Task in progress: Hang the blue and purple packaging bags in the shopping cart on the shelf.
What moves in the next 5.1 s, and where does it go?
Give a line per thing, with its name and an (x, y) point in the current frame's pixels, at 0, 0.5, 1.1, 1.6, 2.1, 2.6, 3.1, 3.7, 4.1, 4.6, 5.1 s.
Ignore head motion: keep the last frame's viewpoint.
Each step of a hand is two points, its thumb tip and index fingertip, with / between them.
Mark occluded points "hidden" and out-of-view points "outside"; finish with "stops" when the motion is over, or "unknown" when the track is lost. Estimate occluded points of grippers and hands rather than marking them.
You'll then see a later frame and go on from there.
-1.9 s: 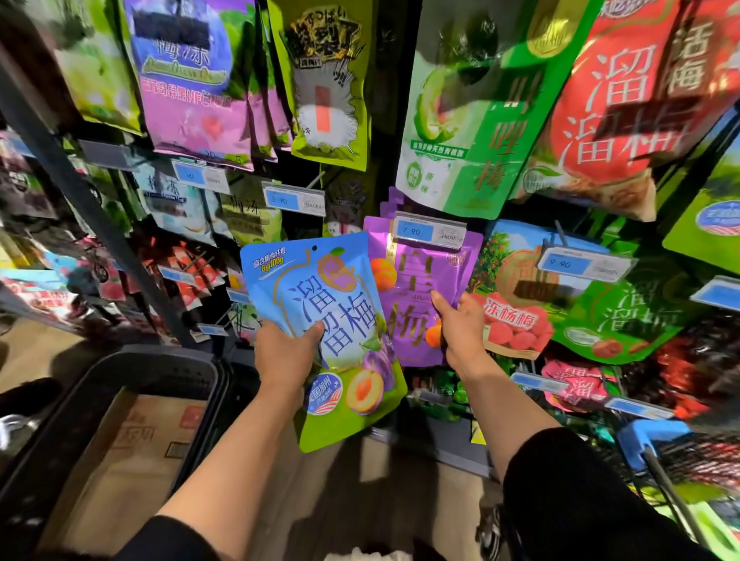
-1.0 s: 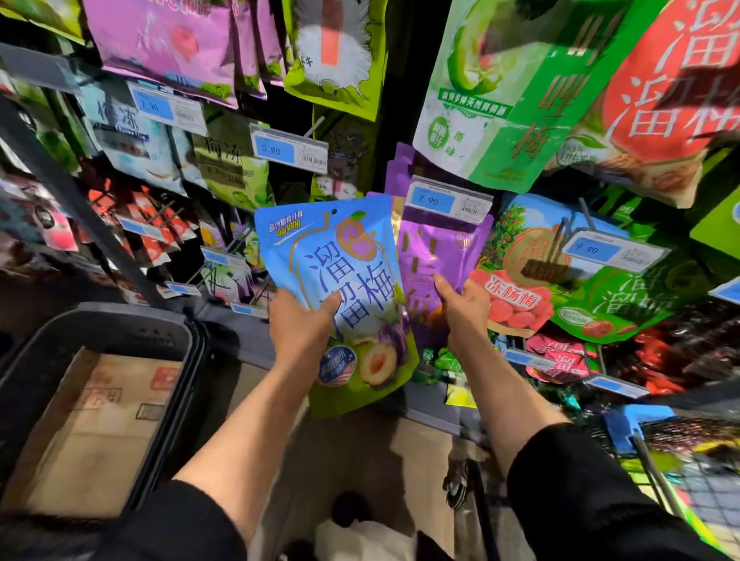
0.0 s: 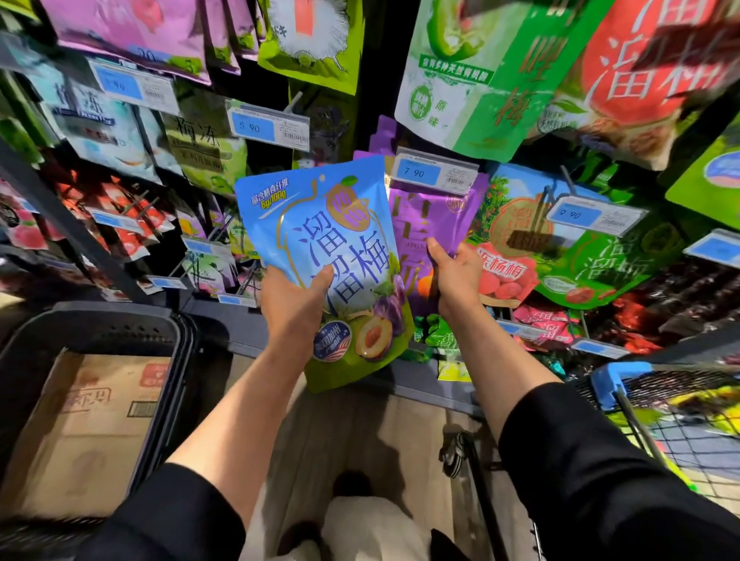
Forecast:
blue plum snack bag: (332, 266) (334, 264) (343, 273) (326, 273) (325, 272) (331, 273) (360, 300) (673, 337) outside outside outside
purple plum snack bag: (428, 231) (420, 232) (436, 251) (429, 248) (428, 239) (426, 228) stops
left hand: (334, 264)/(307, 255) (336, 270)/(314, 262) (342, 279)/(318, 271) (330, 279)/(306, 273) (331, 277)/(308, 270) (333, 279)/(312, 273) (359, 300)/(343, 289) (619, 311)/(621, 277) outside outside outside
right hand: (427, 243)/(424, 245) (420, 234)/(420, 256) (433, 229)/(431, 220) (429, 241)/(429, 228) (427, 225)/(427, 217) (433, 216)/(434, 211) (430, 235)/(425, 256) outside outside outside outside

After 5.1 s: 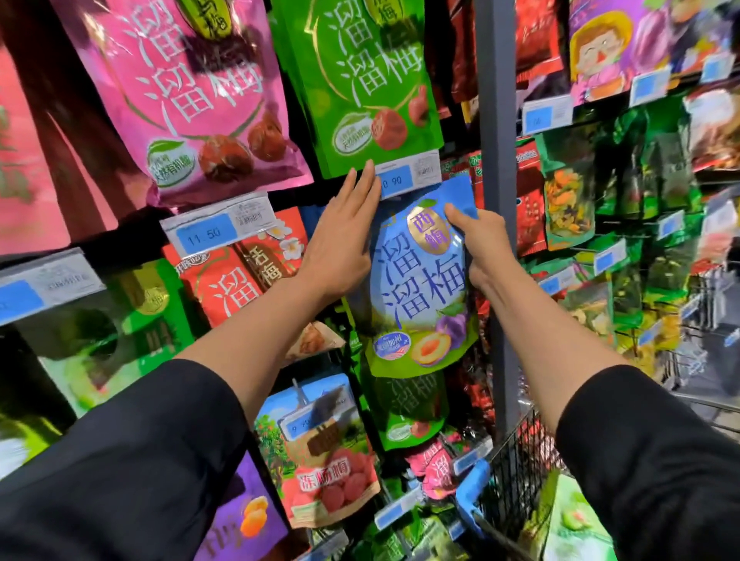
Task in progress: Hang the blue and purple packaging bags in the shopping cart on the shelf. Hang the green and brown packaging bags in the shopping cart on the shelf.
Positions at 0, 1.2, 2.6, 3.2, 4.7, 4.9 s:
blue plum snack bag: (420, 278) (416, 273) (415, 271) (406, 261) hidden hidden
green and white plum bag: (578, 526) (578, 526) (578, 526) hidden (602, 545) (596, 546)
left hand: (360, 239)/(374, 178) (358, 241)/(378, 177) (367, 249)/(379, 180) (380, 266)/(382, 196) (601, 546)/(580, 520) (596, 548)/(575, 531)
right hand: (444, 208)/(445, 224) (444, 206)/(460, 224) (435, 205)/(438, 210) (390, 264)/(417, 216) (639, 549)/(652, 557) (611, 524)/(637, 548)

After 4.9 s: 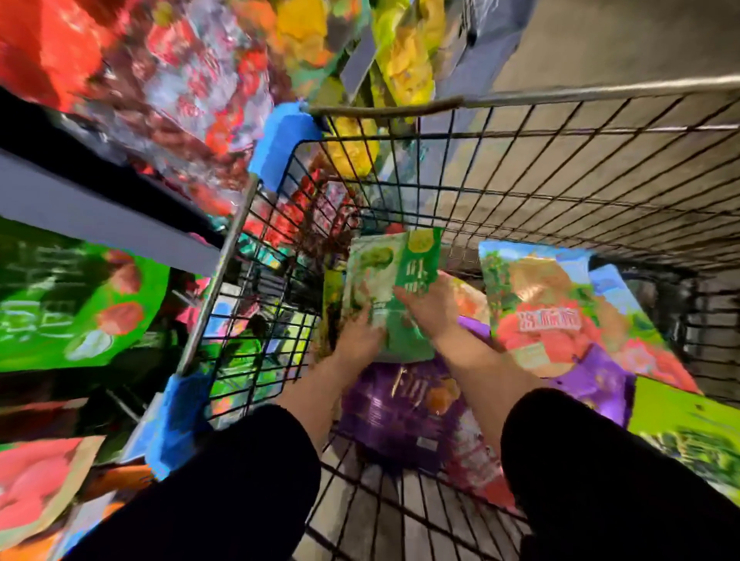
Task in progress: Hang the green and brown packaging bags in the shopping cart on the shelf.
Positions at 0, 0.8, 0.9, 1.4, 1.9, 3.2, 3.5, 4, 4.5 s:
green and white plum bag: (391, 293) (476, 344) (477, 342) (451, 332) (440, 330) hidden outside outside outside
blue and brown bayberry bag: (541, 307) (541, 307) (541, 307) (532, 311) (520, 303) outside outside outside outside
left hand: (378, 324)/(362, 308) (470, 314)/(458, 308) (470, 319)/(457, 309) (448, 312)/(420, 294) (433, 313)/(403, 300) outside outside outside outside
right hand: (391, 287)/(418, 289) (503, 354)/(518, 315) (505, 339)/(515, 320) (557, 274)/(573, 278) (524, 266)/(529, 271) unknown

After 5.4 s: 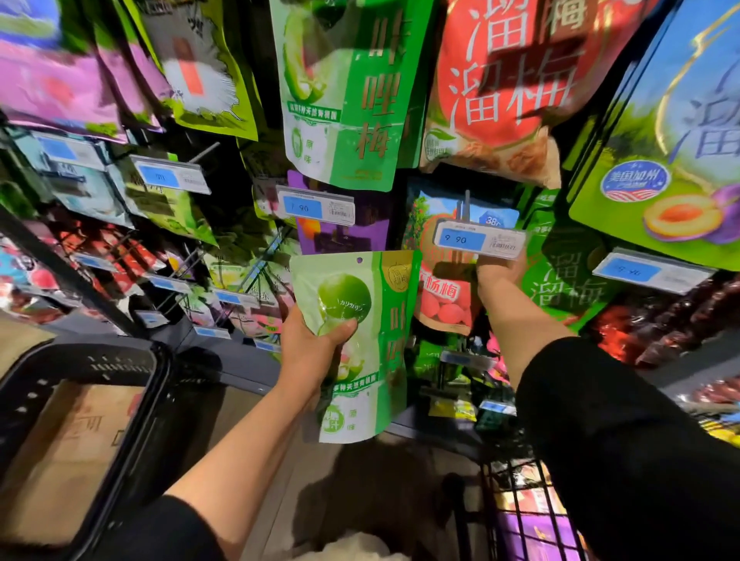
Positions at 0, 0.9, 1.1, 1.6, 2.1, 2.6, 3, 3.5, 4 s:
green and white plum bag: (356, 341) (325, 171) (304, 111) (318, 90) (338, 84) (345, 89) (321, 84) (323, 86) (325, 70)
left hand: (353, 325)/(337, 302) (294, 129)/(245, 76) outside outside outside outside outside outside outside
right hand: (489, 242)/(483, 248) (379, 69)/(377, 63) outside outside outside outside outside outside outside

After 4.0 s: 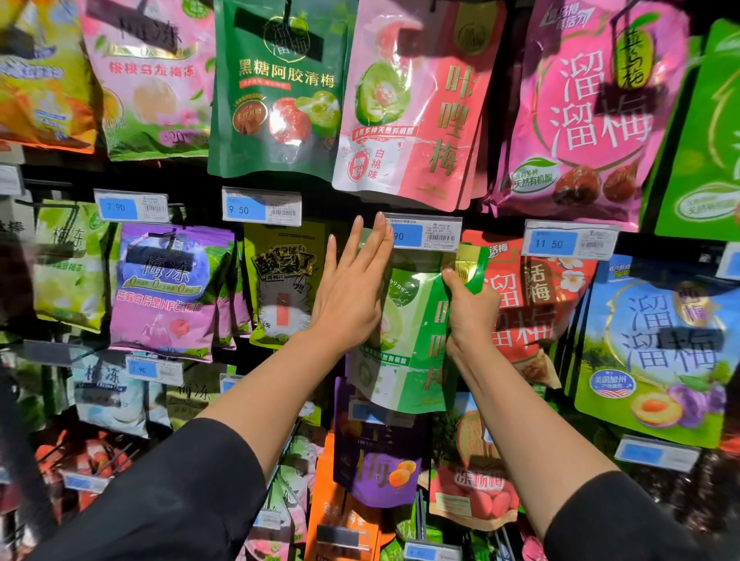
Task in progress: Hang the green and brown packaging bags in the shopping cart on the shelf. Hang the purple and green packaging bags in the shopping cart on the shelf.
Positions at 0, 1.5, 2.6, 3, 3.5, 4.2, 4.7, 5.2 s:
left hand: (372, 283)/(387, 221) (379, 303)/(387, 232) outside outside outside outside outside outside
right hand: (444, 275)/(444, 279) (426, 317)/(452, 303) outside outside outside unknown

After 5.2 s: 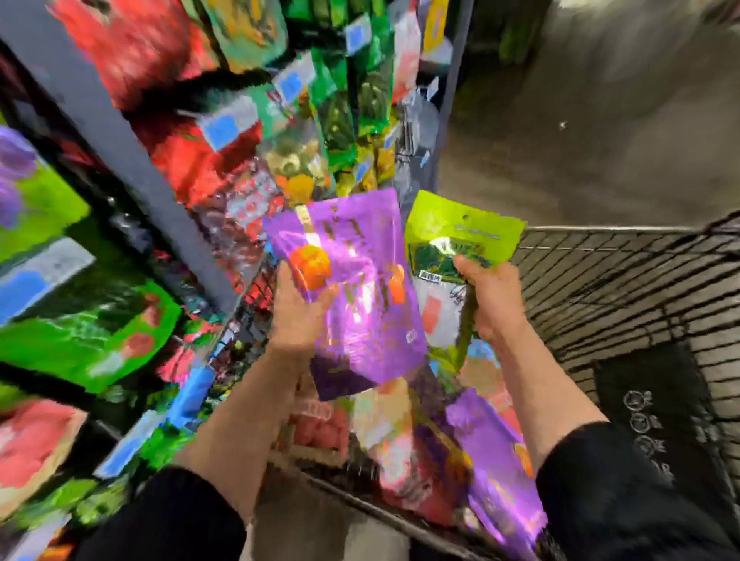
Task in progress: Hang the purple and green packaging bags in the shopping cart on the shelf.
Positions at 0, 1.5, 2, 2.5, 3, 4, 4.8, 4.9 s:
purple plum snack bag: (350, 289) hidden hidden hidden hidden hidden outside outside

